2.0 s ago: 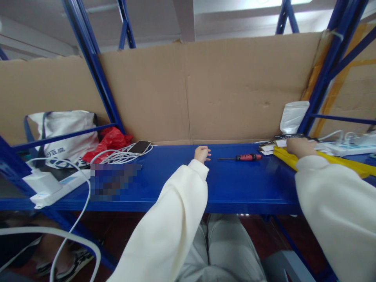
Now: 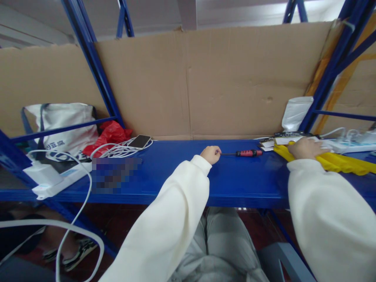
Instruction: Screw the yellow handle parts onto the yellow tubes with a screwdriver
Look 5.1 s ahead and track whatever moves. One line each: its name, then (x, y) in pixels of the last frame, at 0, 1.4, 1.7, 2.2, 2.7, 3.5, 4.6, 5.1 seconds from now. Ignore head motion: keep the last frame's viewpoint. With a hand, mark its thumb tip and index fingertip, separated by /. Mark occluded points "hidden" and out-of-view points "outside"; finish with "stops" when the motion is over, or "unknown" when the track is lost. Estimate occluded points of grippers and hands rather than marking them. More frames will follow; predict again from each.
yellow tube with T-handle: (324, 156) (265, 133) (239, 134) (231, 143) (225, 146) (218, 149) (199, 143) (202, 147)
black and white packaging card: hidden (251, 124) (225, 127) (220, 137) (215, 138) (211, 135) (219, 142) (239, 134)
left hand: (216, 154)/(221, 154) (216, 148)/(218, 141) (218, 142)/(215, 136) (221, 143)/(223, 146) (216, 140)/(219, 138) (207, 136)/(211, 135) (195, 139)/(187, 136) (199, 138)/(189, 136)
right hand: (289, 142)/(300, 140) (258, 130)/(258, 124) (232, 132)/(231, 126) (228, 142)/(226, 136) (219, 144)/(220, 137) (219, 142)/(218, 139) (224, 130)/(232, 138) (245, 129)/(244, 132)

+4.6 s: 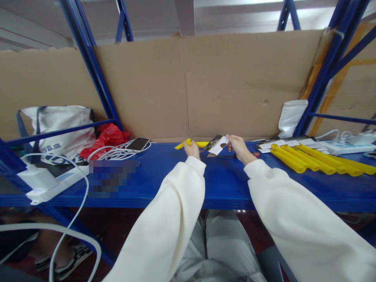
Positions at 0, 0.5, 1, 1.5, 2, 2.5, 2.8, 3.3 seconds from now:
yellow tube with T-handle: (197, 145) (201, 150) (204, 152) (208, 154) (209, 155) (209, 156) (208, 159) (206, 158)
black and white packaging card: (217, 144) (236, 136) (238, 137) (239, 142) stops
left hand: (193, 141)/(185, 139) (197, 141)/(187, 139) (202, 143)/(193, 138) (205, 145)/(193, 140) (207, 146)/(196, 141) (208, 147)/(198, 142) (209, 148)/(204, 142) (208, 149)/(210, 146)
right hand: (222, 133)/(229, 140) (242, 131)/(242, 135) (244, 138)/(243, 136) (236, 146)/(234, 142) (227, 146)/(231, 146) (229, 145)/(231, 143) (235, 143)/(233, 140) (248, 147)/(247, 148)

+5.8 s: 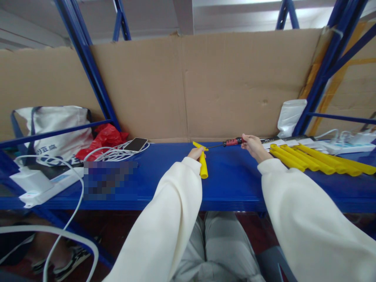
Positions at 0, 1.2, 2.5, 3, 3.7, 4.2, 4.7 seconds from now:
left hand: (207, 148)/(208, 151) (204, 151)/(208, 151) (215, 156)/(212, 155) (214, 156)/(212, 155) (212, 156)/(211, 156) (213, 156)/(212, 155) (210, 158)/(210, 156)

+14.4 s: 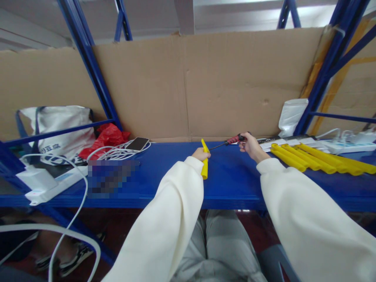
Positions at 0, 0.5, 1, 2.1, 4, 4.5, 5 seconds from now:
yellow tube with T-handle: (205, 162) (205, 162) (205, 162) (211, 162) (213, 165) (216, 158) (233, 151)
red and black screwdriver: (233, 139) (233, 141) (236, 140) (219, 157) (219, 157) (219, 157) hidden
left hand: (209, 157)/(211, 156) (209, 157)/(211, 156) (209, 158)/(211, 156) (217, 155)/(218, 153) (220, 159)/(219, 155) (222, 149)/(223, 149) (240, 140)/(240, 140)
right hand: (238, 131)/(242, 137) (238, 128)/(242, 137) (243, 132)/(246, 136) (218, 149)/(219, 149) (245, 146)/(245, 145) (250, 144)/(248, 145) (253, 146)/(248, 148)

